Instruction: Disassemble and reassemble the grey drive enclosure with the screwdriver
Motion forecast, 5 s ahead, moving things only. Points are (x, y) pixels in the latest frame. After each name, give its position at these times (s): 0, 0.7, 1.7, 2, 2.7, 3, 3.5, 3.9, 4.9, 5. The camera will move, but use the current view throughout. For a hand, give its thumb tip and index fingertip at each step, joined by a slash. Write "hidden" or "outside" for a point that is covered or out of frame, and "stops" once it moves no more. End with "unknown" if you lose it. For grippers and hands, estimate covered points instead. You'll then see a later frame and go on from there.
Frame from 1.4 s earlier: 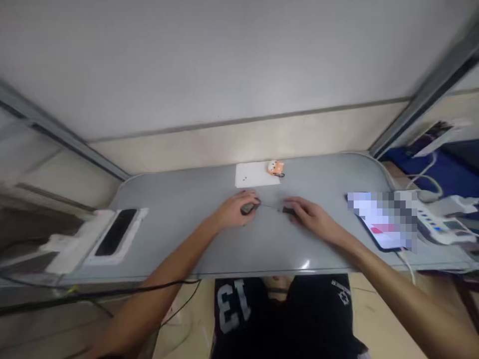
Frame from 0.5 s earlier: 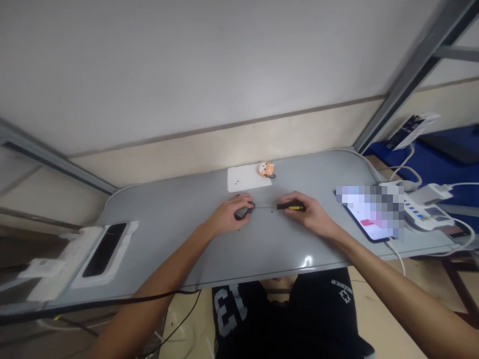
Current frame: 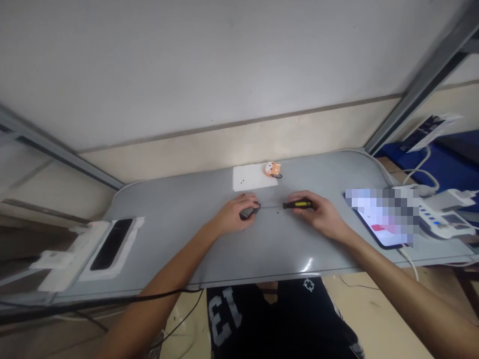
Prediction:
black and yellow screwdriver: (289, 205) (288, 207) (294, 212) (295, 214) (294, 216) (295, 216) (313, 203) (315, 201) (311, 202) (310, 201)
left hand: (254, 215)/(260, 212) (254, 215)/(260, 212) (257, 216)/(264, 213) (257, 217)/(263, 213) (256, 216)/(266, 205) (263, 212)/(266, 212) (278, 211)/(277, 212) (271, 200)/(271, 203) (248, 181)/(247, 183) (245, 184)/(246, 185)
right hand: (292, 210)/(289, 197) (294, 201)/(287, 194) (299, 206)/(290, 204) (297, 218)/(290, 213) (297, 219)/(289, 214) (299, 220)/(290, 216) (318, 205)/(313, 201) (318, 203)/(313, 200) (315, 203)/(309, 201) (314, 204)/(308, 202)

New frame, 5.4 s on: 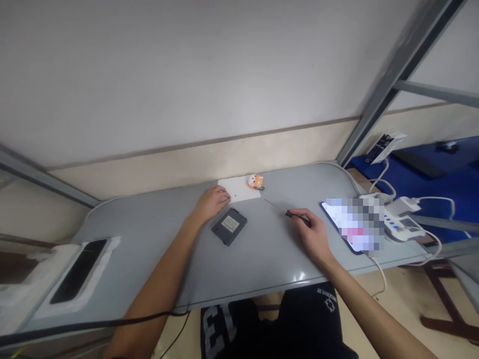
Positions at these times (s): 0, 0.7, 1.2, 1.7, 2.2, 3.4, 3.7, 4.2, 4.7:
black and yellow screwdriver: (290, 214) (292, 213) (288, 215) (287, 216) (284, 216) (270, 234) (271, 238) (248, 251) (240, 249)
dark grey enclosure base: (229, 226) (229, 226) (227, 225) (242, 224) (239, 220) (236, 224) (238, 224) stops
left hand: (229, 200)/(231, 200) (231, 193)/(232, 196) (225, 246)/(229, 221) (243, 227)/(251, 220) (241, 231)/(242, 213) (238, 234)/(238, 210) stops
right hand: (294, 217)/(289, 214) (295, 215)/(290, 212) (291, 216)/(288, 214) (289, 217)/(287, 215) (287, 218)/(283, 215) (273, 239)/(270, 229) (275, 243)/(272, 232) (249, 260)/(245, 245) (241, 256)/(240, 241)

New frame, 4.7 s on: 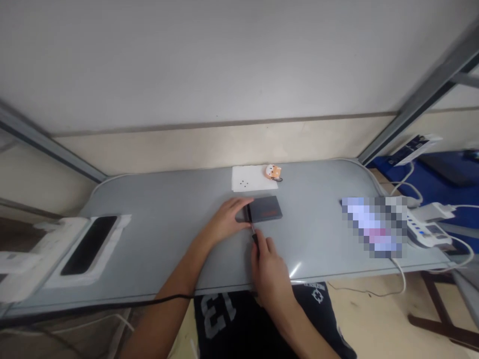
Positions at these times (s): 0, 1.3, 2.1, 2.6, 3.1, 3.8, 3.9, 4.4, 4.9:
black and yellow screwdriver: (255, 238) (277, 241) (300, 226) (274, 224) (265, 221) (272, 222) (272, 221) (290, 212) (291, 212)
dark grey enclosure base: (259, 212) (254, 210) (248, 206) stops
grey enclosure cover with red lettering: (265, 207) (284, 203) stops
green circuit board: hidden (256, 210) (260, 240) stops
left hand: (250, 225)/(254, 203) (257, 220)/(263, 199) (261, 252)/(268, 228) (222, 205)/(225, 197) (229, 210)/(233, 205) (237, 216)/(238, 216) (236, 216)/(238, 216) (252, 186)/(252, 186) (259, 182)/(257, 183)
right hand: (256, 246)/(254, 231) (278, 247)/(277, 237) (306, 233)/(308, 233) (278, 226)/(277, 223) (270, 222)/(268, 220) (279, 219)/(275, 218) (279, 219)/(276, 217) (301, 212)/(296, 213) (300, 211)/(294, 212)

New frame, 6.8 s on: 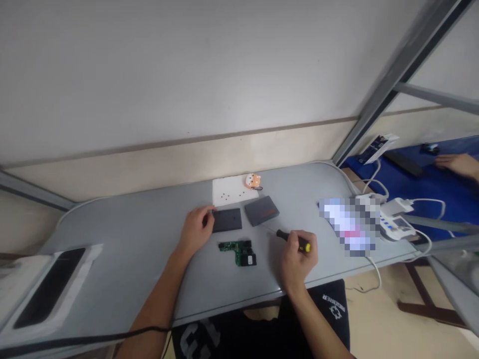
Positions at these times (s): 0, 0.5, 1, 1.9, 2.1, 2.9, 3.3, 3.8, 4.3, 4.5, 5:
black and yellow screwdriver: (284, 235) (314, 221) (307, 224) (298, 228) (298, 227) (305, 233) (278, 224) (284, 225) (282, 242) (279, 251) (257, 216)
green circuit board: (239, 251) (239, 251) (242, 252) (248, 242) (248, 242) (248, 242) (248, 242) (248, 242) (247, 242) (248, 245) (233, 209)
left hand: (210, 214)/(217, 210) (210, 212)/(213, 210) (240, 243)/(243, 238) (213, 218)/(217, 211) (214, 218)/(218, 211) (211, 215)/(212, 205) (211, 216)/(213, 206) (212, 217)/(213, 204) (207, 217)/(210, 208) (206, 219)/(212, 216) (207, 218)/(212, 217)
right hand: (294, 232)/(292, 237) (325, 221)/(323, 226) (317, 221)/(317, 225) (306, 223)/(306, 228) (306, 226)/(306, 229) (313, 232)/(315, 237) (257, 223)/(258, 219) (267, 220)/(264, 216) (262, 243)/(258, 239) (255, 262)/(255, 248) (237, 222)/(239, 212)

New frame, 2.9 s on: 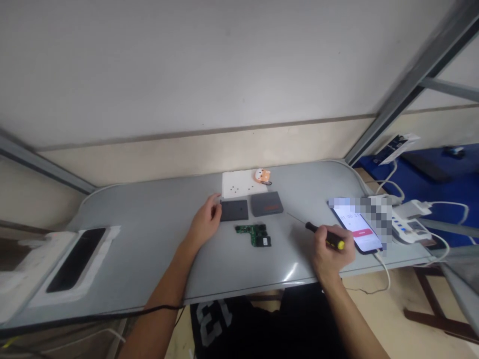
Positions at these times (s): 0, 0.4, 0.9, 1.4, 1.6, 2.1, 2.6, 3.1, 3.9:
black and yellow screwdriver: (314, 228) (286, 218) (292, 220) (289, 236) (286, 244) (265, 209) (256, 215) (256, 215) (292, 185)
grey enclosure cover with red lettering: (266, 203) (264, 204) (269, 205) (278, 203) stops
green circuit board: (255, 234) (255, 234) (255, 234) (254, 234) (255, 237) (242, 201) (239, 208) (239, 210) (244, 212)
left hand: (220, 206)/(222, 196) (220, 207)/(223, 197) (221, 207)/(223, 196) (217, 207)/(219, 199) (215, 209)/(221, 207) (216, 209)/(221, 208) (219, 209)/(222, 207) (219, 209)/(223, 209) (222, 209)/(224, 202)
right hand: (321, 228)/(324, 232) (266, 216)/(266, 211) (275, 214)/(272, 210) (269, 235)/(265, 231) (261, 252)/(262, 240) (246, 213)/(248, 204) (240, 218)/(242, 209) (242, 220)/(242, 210) (297, 174)/(289, 173)

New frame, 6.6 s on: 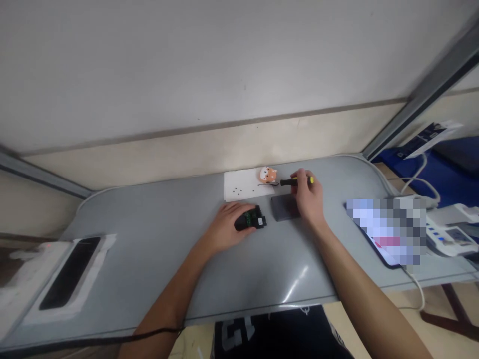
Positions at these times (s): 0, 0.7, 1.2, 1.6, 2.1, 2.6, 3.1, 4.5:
black and yellow screwdriver: (287, 182) (279, 196) (277, 198) (278, 199) (278, 201) (276, 202) (269, 197) (268, 203)
left hand: (254, 228)/(256, 210) (244, 213)/(245, 209) (243, 212)/(245, 211) (245, 214)/(246, 214) (245, 215)/(247, 216) (246, 216)/(249, 216) (257, 229)/(257, 206) (255, 228)/(257, 208)
right hand: (300, 169)/(291, 180) (285, 179)/(280, 192) (285, 181)/(281, 193) (284, 181)/(281, 194) (284, 182)/(282, 196) (279, 191)/(280, 195) (265, 179)/(268, 189) (263, 187)/(265, 194)

